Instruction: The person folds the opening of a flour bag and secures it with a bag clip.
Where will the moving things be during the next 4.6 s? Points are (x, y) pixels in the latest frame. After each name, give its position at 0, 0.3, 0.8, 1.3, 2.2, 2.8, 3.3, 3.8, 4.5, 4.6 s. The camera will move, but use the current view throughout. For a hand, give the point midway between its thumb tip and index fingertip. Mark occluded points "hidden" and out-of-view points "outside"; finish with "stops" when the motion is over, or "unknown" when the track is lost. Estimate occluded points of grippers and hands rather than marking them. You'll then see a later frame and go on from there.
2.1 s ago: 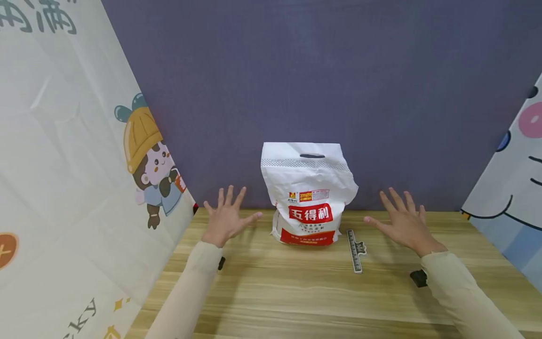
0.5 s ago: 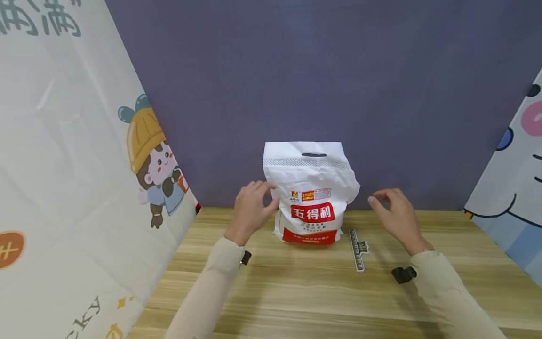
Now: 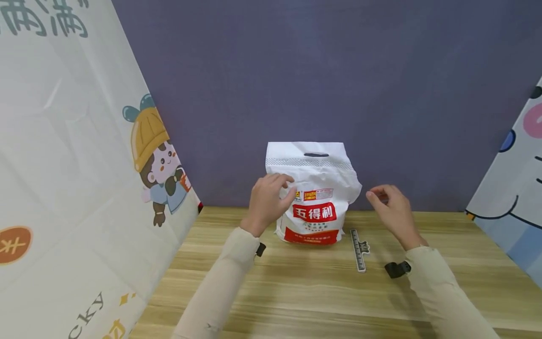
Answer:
left hand: (296, 186) (304, 181) (316, 175) (323, 169) (331, 151) (336, 146) (337, 146) (336, 147) stops
right hand: (374, 193) (372, 192) (371, 189) (370, 188) (363, 192) (360, 192) stops

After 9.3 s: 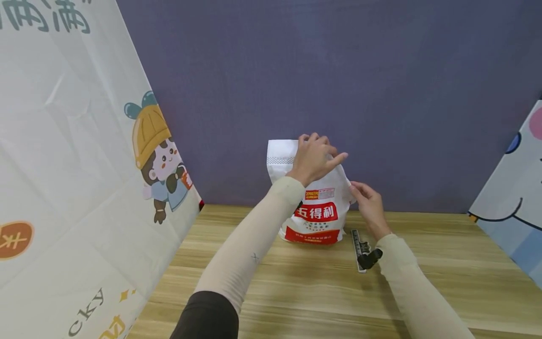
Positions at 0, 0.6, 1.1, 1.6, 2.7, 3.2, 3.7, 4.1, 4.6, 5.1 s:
left hand: (345, 155) (339, 159) (337, 159) (334, 161) (332, 158) (330, 156) stops
right hand: (354, 184) (350, 179) (344, 175) (344, 179) (349, 188) (352, 191) (354, 194) stops

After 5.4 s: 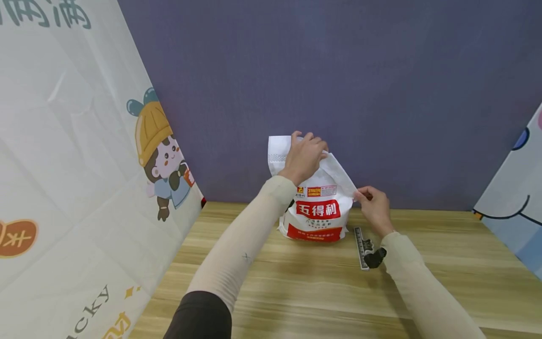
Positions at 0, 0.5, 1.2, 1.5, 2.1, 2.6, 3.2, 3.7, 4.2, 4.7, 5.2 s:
metal bag clip: (362, 248) (362, 248) (362, 248) (362, 248) (366, 246) (365, 247) (365, 248) (369, 233) (370, 220) (372, 208) (368, 202)
right hand: (360, 194) (366, 199) (375, 224) (376, 237) (379, 247) (375, 246) (374, 243) (377, 233) (379, 220) (383, 208) (380, 202)

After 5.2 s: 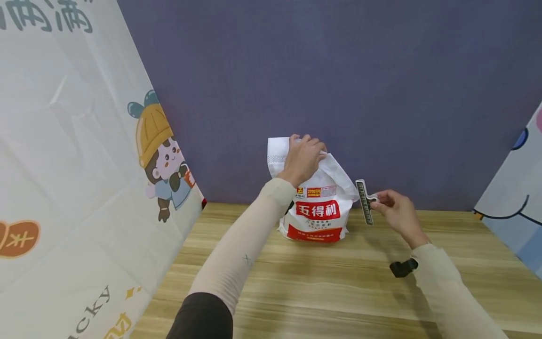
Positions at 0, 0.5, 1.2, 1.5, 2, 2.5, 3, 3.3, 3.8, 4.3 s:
metal bag clip: (366, 202) (363, 195) (362, 188) (362, 185) (360, 180) (357, 175) (355, 174) stops
right hand: (378, 201) (375, 196) (374, 186) (373, 183) (372, 178) (370, 173) (367, 171) (366, 170) (364, 168) (362, 168)

